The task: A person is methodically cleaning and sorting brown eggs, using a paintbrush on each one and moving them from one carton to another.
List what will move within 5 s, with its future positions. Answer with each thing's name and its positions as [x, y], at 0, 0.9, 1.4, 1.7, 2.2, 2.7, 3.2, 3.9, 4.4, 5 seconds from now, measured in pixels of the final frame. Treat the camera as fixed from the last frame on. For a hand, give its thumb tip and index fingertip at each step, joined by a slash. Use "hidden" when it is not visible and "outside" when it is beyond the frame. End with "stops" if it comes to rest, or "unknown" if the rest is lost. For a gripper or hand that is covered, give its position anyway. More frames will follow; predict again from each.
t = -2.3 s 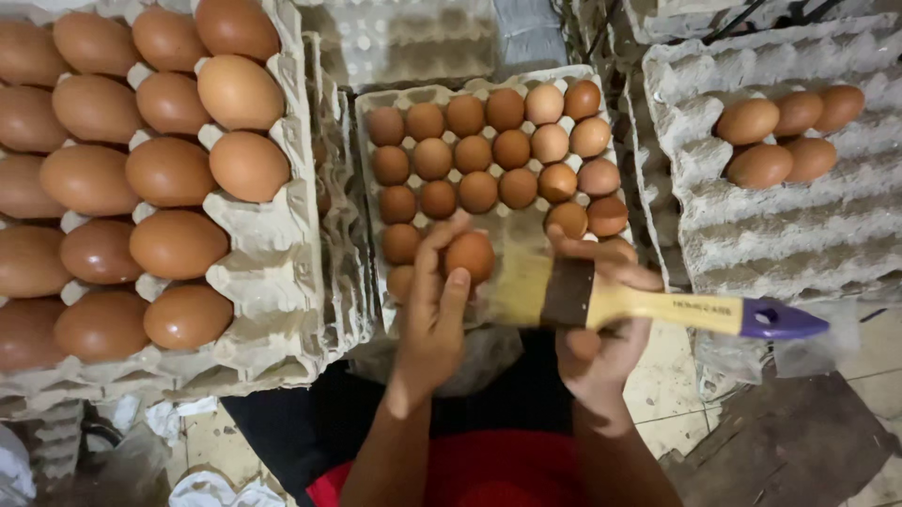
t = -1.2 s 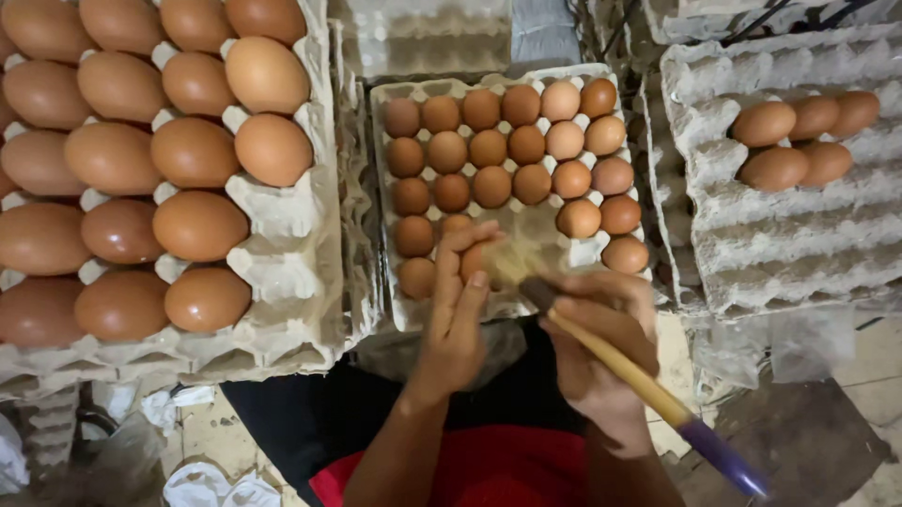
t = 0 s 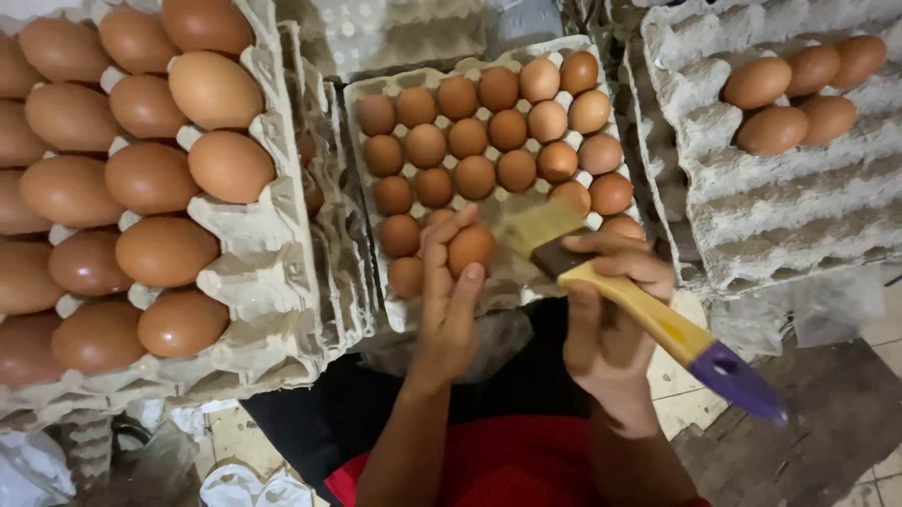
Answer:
paintbrush with yellow and purple handle: [637, 304] [646, 308] [651, 311] [658, 315] [645, 332] [624, 325] [632, 320] [624, 301] [675, 306] [682, 310]
left hand: [471, 260]/[469, 208] [478, 266]/[467, 217] [455, 263]/[452, 218] [466, 259]/[468, 215] [448, 257]/[480, 223] [470, 256]/[481, 214] [462, 244]/[442, 213] [458, 252]/[444, 208] [470, 259]/[469, 215] [485, 268]/[469, 221]
right hand: [579, 280]/[605, 274] [591, 292]/[604, 280] [518, 325]/[592, 286] [517, 324]/[594, 286] [510, 331]/[570, 291] [518, 294]/[580, 277] [504, 313]/[570, 285] [509, 289]/[578, 264] [530, 304]/[612, 271] [528, 300]/[613, 273]

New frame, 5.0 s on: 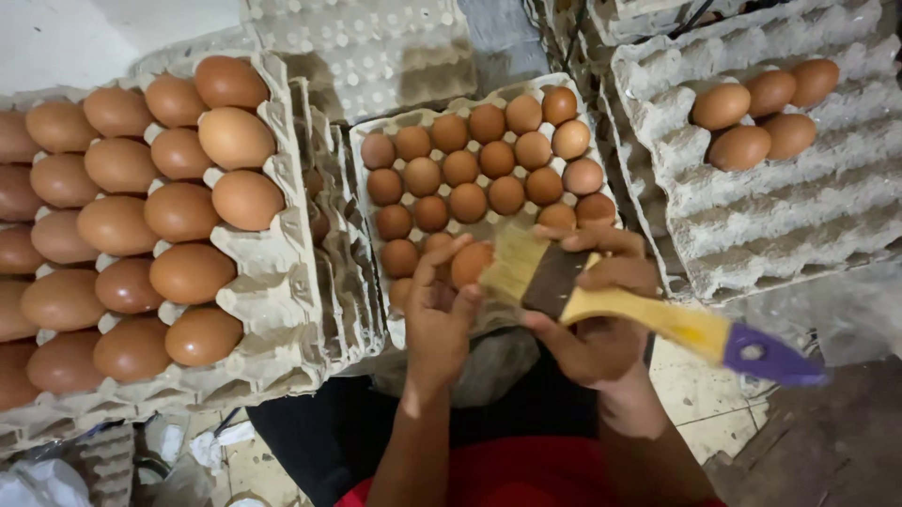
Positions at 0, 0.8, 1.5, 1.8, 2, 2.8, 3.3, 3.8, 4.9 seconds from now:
paintbrush with yellow and purple handle: [644, 310] [663, 258] [556, 287] [673, 305] [856, 236] [789, 233] [547, 230] [506, 311] [530, 337]
brown egg: [472, 265] [467, 271] [506, 297] [602, 274] [790, 213] [758, 194] stops
brown egg: [557, 220] [557, 220] [557, 220] [557, 220] [557, 220] [557, 220] [523, 254] [485, 294] [445, 264]
left hand: [472, 282]/[458, 241] [495, 289]/[461, 261] [508, 320]/[483, 294] [514, 324]/[467, 288] [477, 303]/[449, 277] [456, 297]/[443, 275] [461, 300]/[449, 278] [492, 301]/[487, 257] [415, 261]/[424, 236]
right hand: [507, 306]/[581, 279] [523, 274]/[619, 235] [501, 321]/[504, 270] [595, 307]/[603, 277] [762, 225]/[837, 203] [697, 233]/[759, 221] [556, 263]/[540, 217] [498, 328]/[475, 275] [483, 368]/[490, 323]

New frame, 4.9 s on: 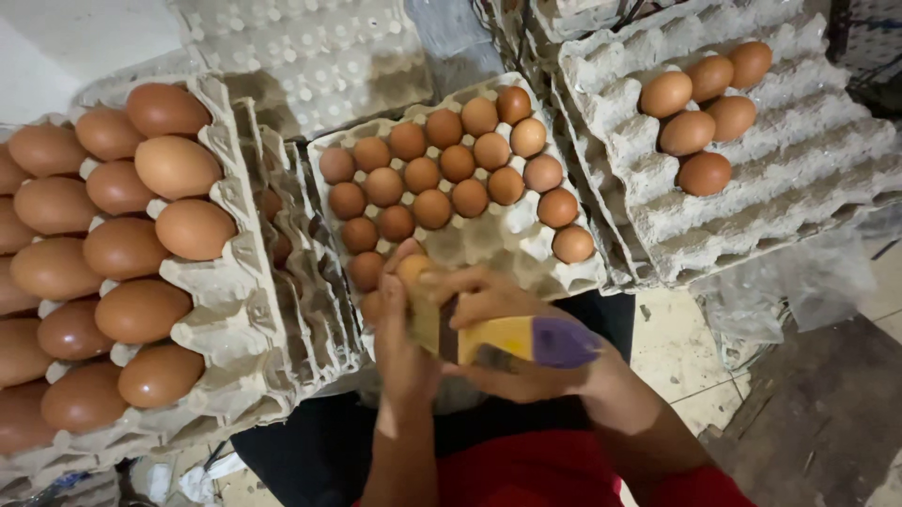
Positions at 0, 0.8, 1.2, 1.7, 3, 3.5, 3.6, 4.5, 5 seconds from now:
paintbrush with yellow and purple handle: [496, 335] [512, 325] [537, 287] [582, 215] [541, 316] [542, 302] [534, 316] [612, 277] [509, 299]
brown egg: [413, 270] [413, 276] [422, 279] [434, 267] [416, 282] [425, 275] [422, 272] [450, 278] [473, 300]
left hand: [381, 270]/[389, 244] [385, 271]/[415, 244] [386, 272]/[437, 251] [447, 286]/[417, 246] [391, 279]/[385, 248] [419, 281]/[427, 236] [409, 277]/[416, 239] [467, 303]/[438, 253] [479, 321]/[463, 279]
right hand: [452, 371]/[454, 326] [445, 344]/[455, 312] [454, 308]/[483, 261] [486, 295]/[530, 215] [463, 355]/[484, 303] [464, 313]/[487, 273] [453, 329]/[481, 291] [500, 268]/[561, 256] [460, 325]/[464, 272]

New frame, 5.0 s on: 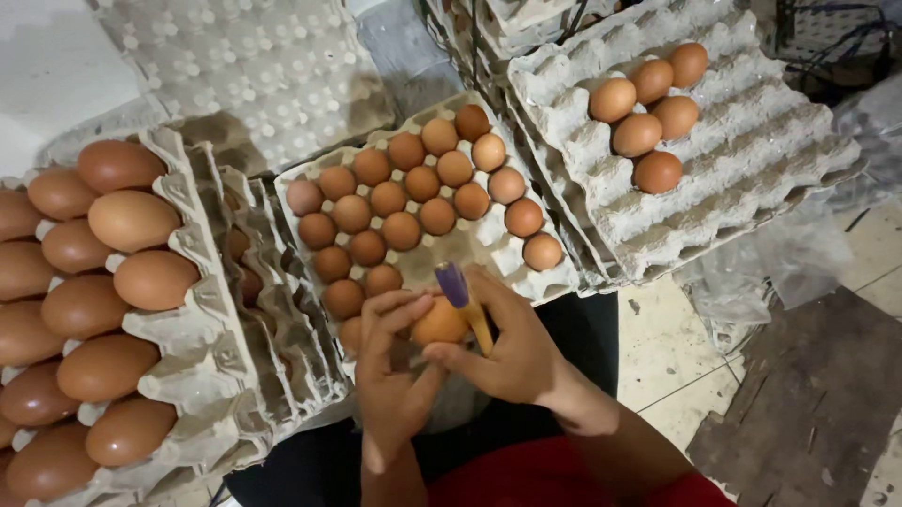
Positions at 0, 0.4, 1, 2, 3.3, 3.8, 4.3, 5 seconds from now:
paintbrush with yellow and purple handle: [475, 318] [705, 260] [760, 42] [763, 254] [481, 284] [532, 322] [511, 315] [512, 311]
brown egg: [440, 323] [625, 244] [742, 83] stops
brown egg: [382, 282] [382, 282] [382, 282] [382, 282] [379, 282] [413, 270] [406, 274] [399, 277]
left hand: [448, 343]/[429, 302] [422, 340]/[397, 297] [430, 339]/[419, 304] [432, 313]/[418, 286] [397, 288]/[375, 255] [401, 276]/[421, 249] [403, 280]/[415, 250] [398, 282]/[408, 253]
right hand: [428, 349]/[429, 295] [617, 273]/[665, 217] [724, 94]/[774, 52] [683, 254]/[726, 218] [452, 301]/[463, 252] [465, 354]/[482, 304] [441, 329]/[475, 293] [439, 330]/[468, 291]

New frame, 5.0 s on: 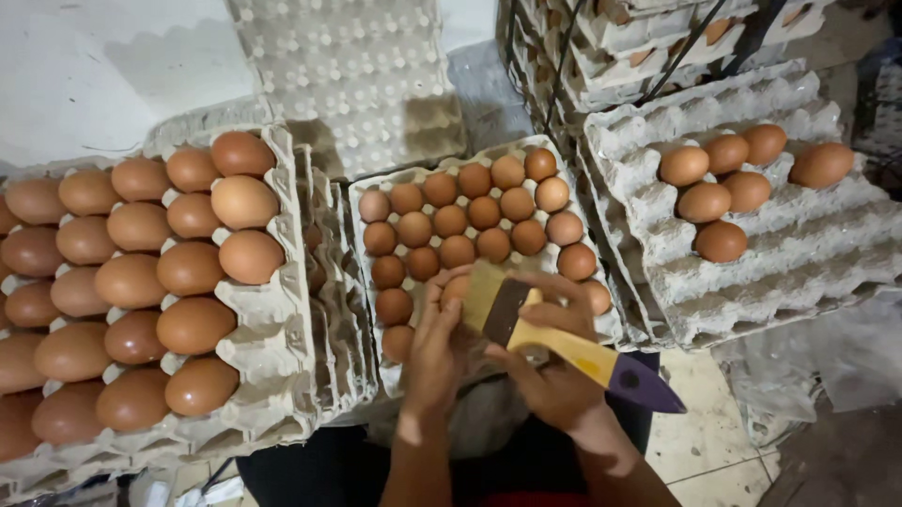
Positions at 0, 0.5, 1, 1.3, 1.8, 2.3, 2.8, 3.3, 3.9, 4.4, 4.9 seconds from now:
paintbrush with yellow and purple handle: [567, 345] [612, 303] [618, 309] [593, 333] [553, 370] [568, 353] [578, 333] [656, 315] [562, 309] [751, 324] [822, 131]
brown egg: [457, 293] [473, 302] [473, 298] [466, 303] [452, 300] [460, 309] [473, 308] [494, 316] [477, 323] [681, 301] [802, 169]
left hand: [456, 298]/[469, 272] [480, 317]/[475, 272] [472, 310]/[461, 270] [445, 303]/[459, 263] [433, 306]/[452, 278] [457, 316]/[470, 287] [458, 309]/[476, 282] [510, 336]/[495, 293] [492, 344]/[472, 304] [504, 364]/[461, 299] [500, 351]/[474, 302]
right hand: [492, 349]/[528, 318] [522, 326]/[565, 291] [520, 310]/[578, 281] [500, 328]/[538, 305] [487, 385]/[503, 347] [494, 347]/[524, 328] [517, 306]/[554, 299] [553, 313]/[602, 289] [508, 332]/[526, 301] [669, 327]/[715, 284] [777, 166]/[846, 154]

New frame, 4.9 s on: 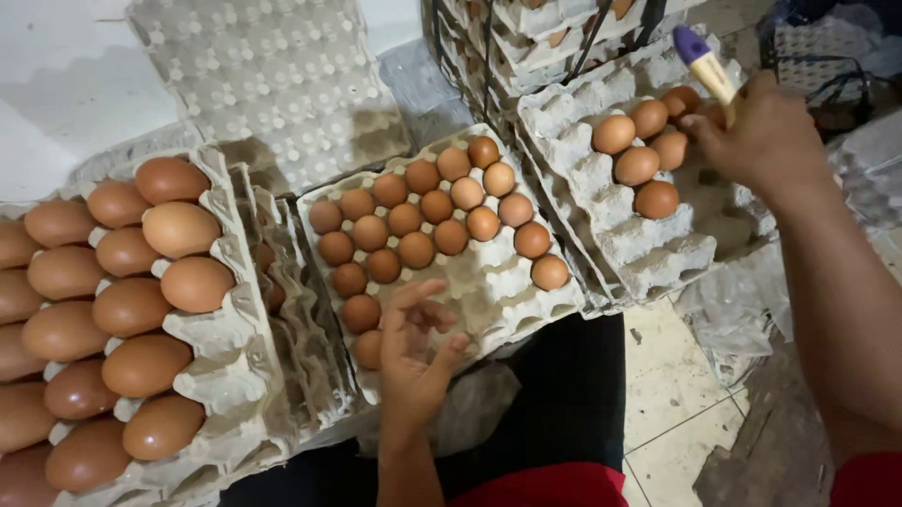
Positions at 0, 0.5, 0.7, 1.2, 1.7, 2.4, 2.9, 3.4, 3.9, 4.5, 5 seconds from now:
paintbrush with yellow and purple handle: [719, 85] [720, 90] [719, 92] [716, 87] [539, 268] [498, 295] [524, 283] [550, 280] [517, 338] [488, 369] [506, 350]
brown egg: [709, 121] [703, 129] [701, 133] [699, 131] [692, 133] stops
brown egg: [550, 272] [550, 272] [550, 272] [550, 272] [523, 284] [478, 305] [412, 303] [405, 310] [404, 307] [397, 309] [407, 304]
left hand: [462, 333]/[430, 291] [456, 321]/[436, 285] [455, 318]/[438, 285] [441, 317]/[425, 286] [428, 318]/[412, 289] [450, 322]/[446, 282] [408, 311]/[398, 277] [389, 319]/[397, 275] [385, 323]/[416, 283] [377, 315]/[400, 288] [401, 315]/[405, 280]
right hand: [687, 122]/[742, 103] [693, 126]/[729, 119] [694, 125]/[730, 124] [700, 118]/[729, 122] [544, 294]/[564, 245] [486, 324]/[495, 279] [465, 301]/[493, 257] [500, 302]/[523, 260] [458, 376]/[466, 328] [439, 400]/[441, 353] [445, 362]/[464, 325]

